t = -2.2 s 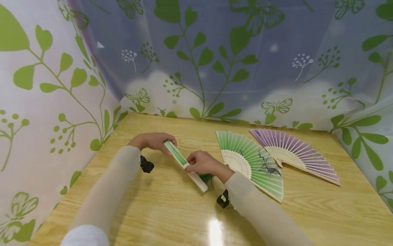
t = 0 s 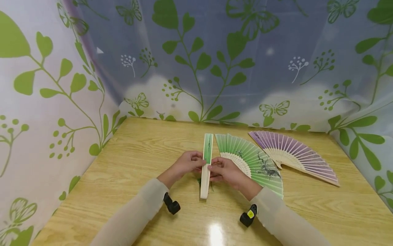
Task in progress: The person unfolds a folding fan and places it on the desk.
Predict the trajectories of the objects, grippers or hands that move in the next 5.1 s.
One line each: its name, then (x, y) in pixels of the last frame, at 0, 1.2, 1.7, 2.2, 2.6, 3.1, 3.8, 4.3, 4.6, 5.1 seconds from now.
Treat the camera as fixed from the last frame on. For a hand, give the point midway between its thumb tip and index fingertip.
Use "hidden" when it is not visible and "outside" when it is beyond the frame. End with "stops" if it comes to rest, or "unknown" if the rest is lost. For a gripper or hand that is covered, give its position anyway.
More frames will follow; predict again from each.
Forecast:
green folding fan with bamboo ribs: (206, 165) (207, 161) (209, 158) (211, 154) (211, 150) (210, 147) (212, 144) stops
left hand: (206, 158) (205, 155) (205, 155) (204, 154) (204, 152) (201, 150) stops
right hand: (208, 165) (209, 162) (212, 160) (215, 157) (218, 154) (220, 151) (224, 149) (226, 149) (227, 149) (230, 148)

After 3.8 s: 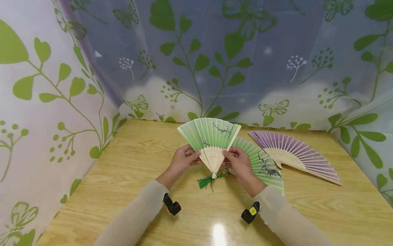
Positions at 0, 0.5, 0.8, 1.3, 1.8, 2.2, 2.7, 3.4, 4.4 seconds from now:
green folding fan with bamboo ribs: (211, 145) (212, 144) (212, 143) (213, 142) (213, 141) (213, 140) (211, 138) (210, 136) (209, 133)
left hand: (200, 150) (199, 150) (199, 150) (199, 150) (199, 150) (199, 151) (196, 150) (193, 147) (190, 146)

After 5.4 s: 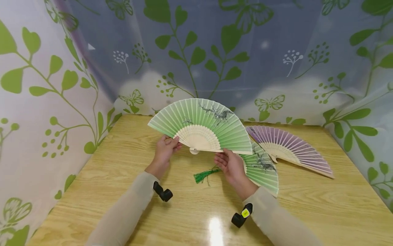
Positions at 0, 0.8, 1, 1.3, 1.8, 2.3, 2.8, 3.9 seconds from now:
green folding fan with bamboo ribs: (200, 124) (192, 136) (189, 140) (189, 144) (186, 148) (186, 151) stops
left hand: (179, 136) (169, 134) (167, 135) (167, 137) (164, 139) (165, 141) stops
right hand: (221, 148) (196, 161) (192, 164) (188, 168) (184, 169) stops

